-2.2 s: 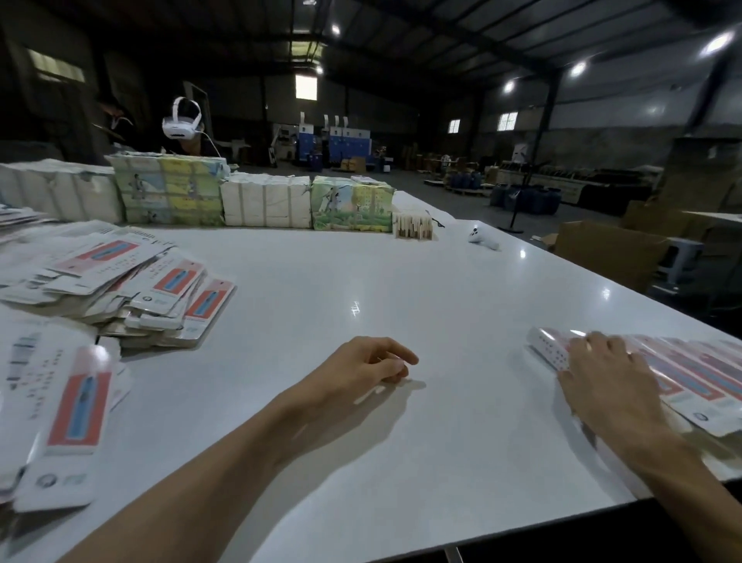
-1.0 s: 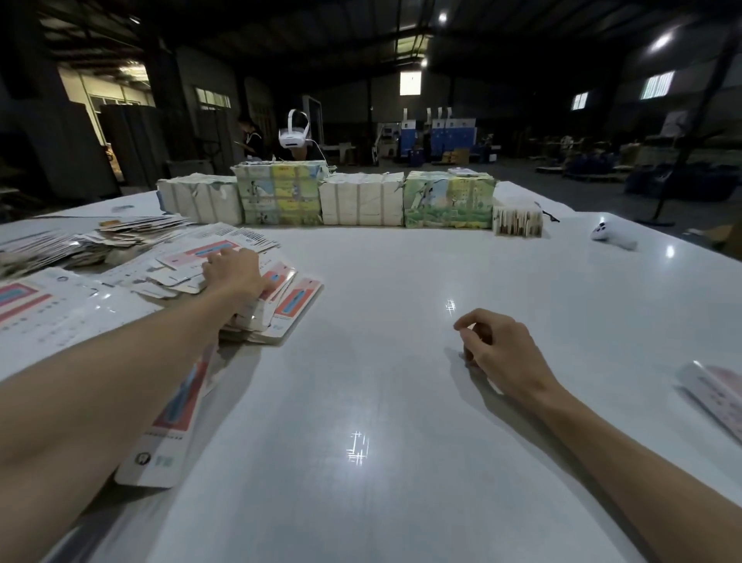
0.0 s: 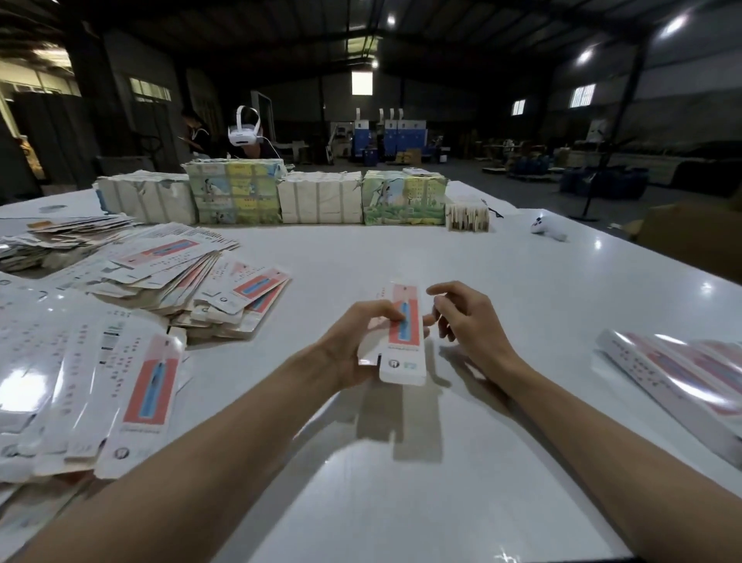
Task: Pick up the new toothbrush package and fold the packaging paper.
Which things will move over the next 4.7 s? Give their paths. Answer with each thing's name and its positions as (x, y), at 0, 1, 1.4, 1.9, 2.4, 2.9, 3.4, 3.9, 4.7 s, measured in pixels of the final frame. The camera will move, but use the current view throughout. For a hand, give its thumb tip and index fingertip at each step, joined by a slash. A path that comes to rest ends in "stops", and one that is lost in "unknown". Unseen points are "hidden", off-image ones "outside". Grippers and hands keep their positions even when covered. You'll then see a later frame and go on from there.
white and pink toothbrush package: (400, 331) (401, 362) (381, 351) (407, 356) (391, 362) (395, 372) (397, 371) (397, 371) (387, 368)
left hand: (403, 322)/(408, 315) (400, 296)/(432, 334) (374, 298)/(409, 322) (383, 299)/(379, 278) (433, 341)/(391, 283) (436, 359)/(415, 300) (439, 358)/(411, 294) (439, 358)/(412, 283) (427, 348)/(397, 292)
right hand: (442, 298)/(430, 295) (427, 290)/(416, 299) (407, 304)/(412, 288) (417, 295)/(418, 284) (416, 301)/(407, 290) (432, 295)/(424, 291) (435, 283)/(421, 287) (438, 292)/(421, 291) (413, 301)/(407, 298)

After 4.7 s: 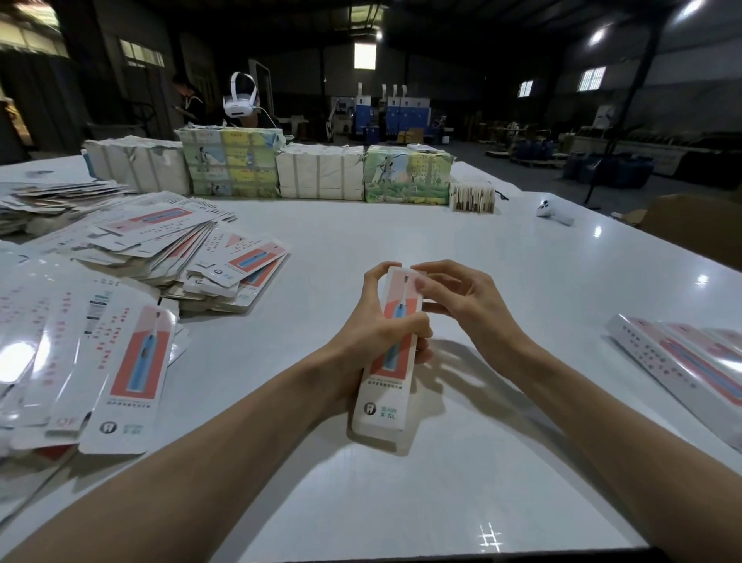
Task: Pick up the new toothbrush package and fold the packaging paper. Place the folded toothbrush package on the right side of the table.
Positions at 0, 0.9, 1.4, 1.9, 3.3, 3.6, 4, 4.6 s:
white and pink toothbrush package: (392, 346) (393, 314) (486, 309) (677, 375) (697, 379) stops
white and pink toothbrush package: (242, 260) (242, 260) (242, 260) (242, 260) (257, 258) (287, 234) (418, 291) (437, 336)
left hand: (432, 327)/(402, 268) (383, 266)/(413, 284) (430, 304)/(445, 315) (449, 356)/(468, 362) (263, 265)/(226, 238) (289, 235)/(270, 230) (414, 279)/(417, 285) (441, 317)/(436, 307)
right hand: (420, 278)/(413, 274) (384, 305)/(391, 287) (471, 324)/(480, 285) (629, 386)/(651, 336) (438, 294)/(431, 300) (441, 295)/(430, 300) (448, 286)/(435, 290) (442, 269)/(434, 258)

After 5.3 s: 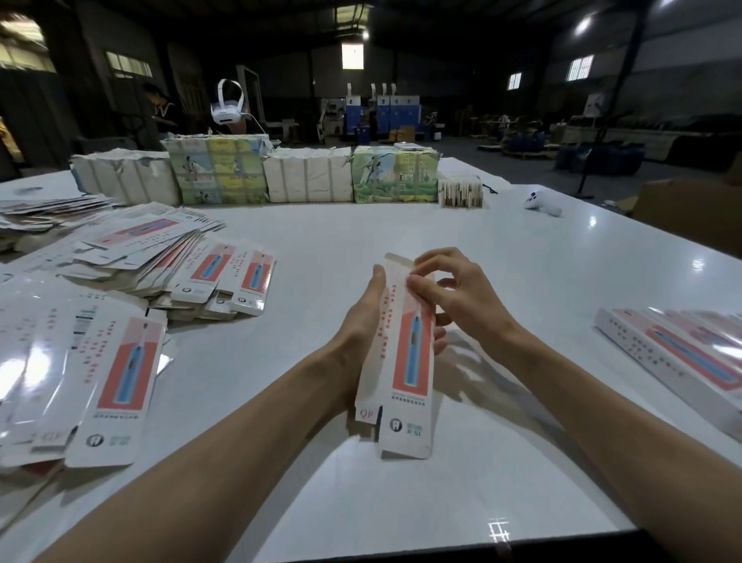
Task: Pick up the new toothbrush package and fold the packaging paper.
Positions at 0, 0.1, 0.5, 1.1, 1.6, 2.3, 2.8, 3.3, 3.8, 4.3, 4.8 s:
white and pink toothbrush package: (405, 354) (403, 354) (389, 343) (399, 332) (396, 336) (394, 351) (395, 351) (395, 353) (383, 345) (381, 345) (377, 321)
left hand: (387, 267)/(423, 304) (393, 263)/(427, 304) (375, 270)/(412, 299) (383, 271)/(381, 259) (442, 310)/(397, 257) (439, 334)/(412, 272) (442, 334)/(414, 267) (444, 335)/(419, 258) (428, 320)/(396, 263) (428, 317)/(394, 263) (365, 267)/(391, 287)
right hand: (410, 276)/(412, 282) (416, 269)/(417, 277) (404, 276)/(407, 265) (417, 264)/(427, 253) (417, 266)/(411, 254) (433, 270)/(423, 268) (436, 260)/(427, 268) (438, 266)/(425, 268) (411, 279)/(408, 266) (413, 278)/(407, 271) (397, 285)/(388, 276)

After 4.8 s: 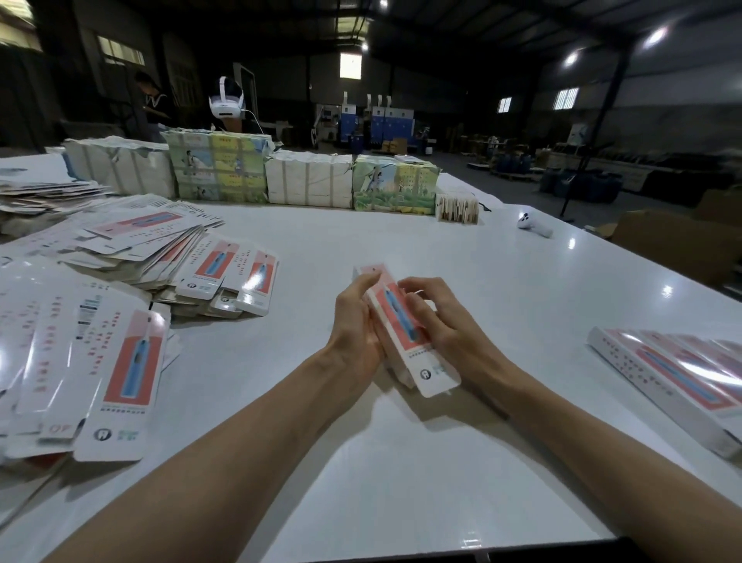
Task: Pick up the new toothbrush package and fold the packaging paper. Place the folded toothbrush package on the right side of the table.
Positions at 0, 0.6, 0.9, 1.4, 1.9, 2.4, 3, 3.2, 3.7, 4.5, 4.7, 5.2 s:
white and pink toothbrush package: (403, 327) (436, 317) (583, 367) (665, 379) (669, 354) stops
white and pink toothbrush package: (209, 266) (209, 266) (209, 266) (209, 266) (209, 266) (223, 269) (233, 273) (234, 270) (272, 224) (416, 347) (414, 348) (409, 345)
left hand: (378, 275)/(400, 295) (414, 273)/(438, 301) (441, 326)/(458, 329) (447, 351)/(468, 360) (420, 323)/(443, 323) (269, 260)/(216, 243) (246, 274)/(220, 251) (251, 280)/(220, 255) (278, 227)/(264, 224) (427, 291)/(437, 311) (395, 270)/(426, 305) (414, 277)/(439, 326)
right hand: (410, 294)/(401, 285) (420, 330)/(433, 302) (547, 363)/(557, 335) (631, 369)/(640, 342) (441, 298)/(437, 294) (445, 304)/(431, 306) (442, 306)/(430, 311) (441, 307)/(429, 311) (440, 308)/(427, 312) (438, 269)/(433, 251) (423, 282)/(416, 279) (439, 270)/(422, 277)

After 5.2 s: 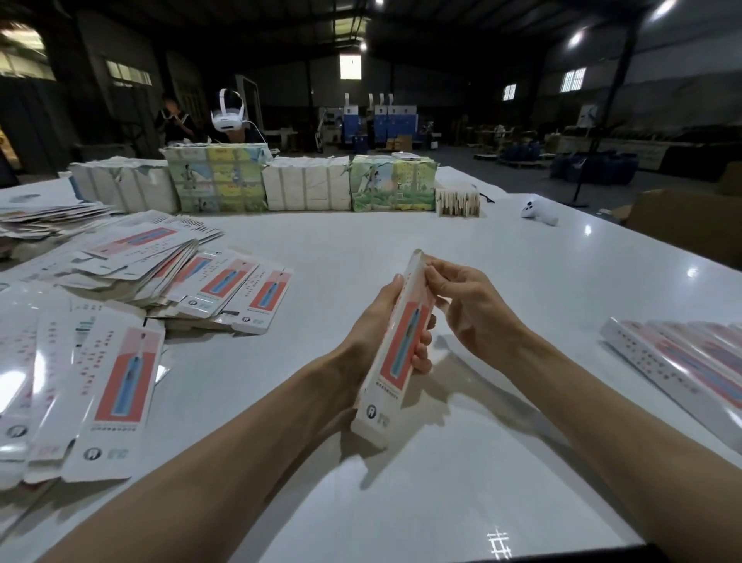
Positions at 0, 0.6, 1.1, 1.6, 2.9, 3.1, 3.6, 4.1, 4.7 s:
white and pink toothbrush package: (398, 348) (390, 343) (393, 351) (392, 358) (391, 368) (385, 365) (373, 363) (379, 358) (365, 325)
left hand: (400, 278)/(430, 327) (379, 285)/(411, 313) (402, 287)/(398, 273) (437, 330)/(401, 277) (438, 344)/(406, 274) (434, 337)/(400, 277) (425, 329)/(390, 278) (423, 320)/(382, 284) (355, 270)/(373, 290)
right hand: (426, 270)/(411, 277) (406, 279)/(415, 268) (409, 277)/(406, 270) (431, 266)/(428, 268) (428, 284)/(414, 282) (422, 286)/(407, 279) (406, 290)/(401, 279) (410, 284)/(404, 276) (386, 297)/(386, 302)

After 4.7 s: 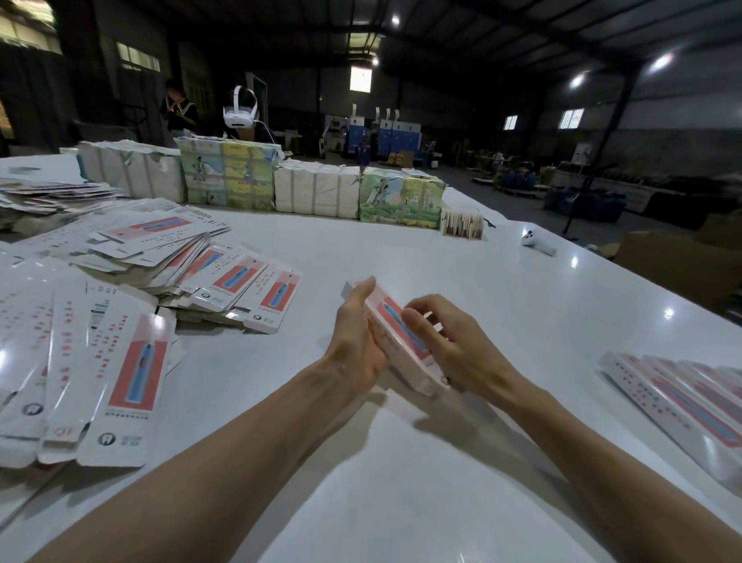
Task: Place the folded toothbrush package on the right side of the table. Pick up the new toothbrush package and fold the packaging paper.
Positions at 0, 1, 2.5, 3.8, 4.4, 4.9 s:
white and pink toothbrush package: (400, 334) (666, 400) (673, 395) stops
white and pink toothbrush package: (228, 280) (228, 280) (249, 270) (415, 342) (410, 343) (400, 332)
left hand: (375, 279)/(389, 301) (422, 355)/(434, 353) (251, 274)/(224, 257) (389, 295)/(415, 315) (413, 292)/(430, 333) (391, 295)/(410, 305)
right hand: (407, 309)/(402, 314) (650, 431)/(662, 392) (442, 325)/(435, 331) (415, 288)/(411, 281) (439, 273)/(428, 274) (424, 284)/(422, 272)

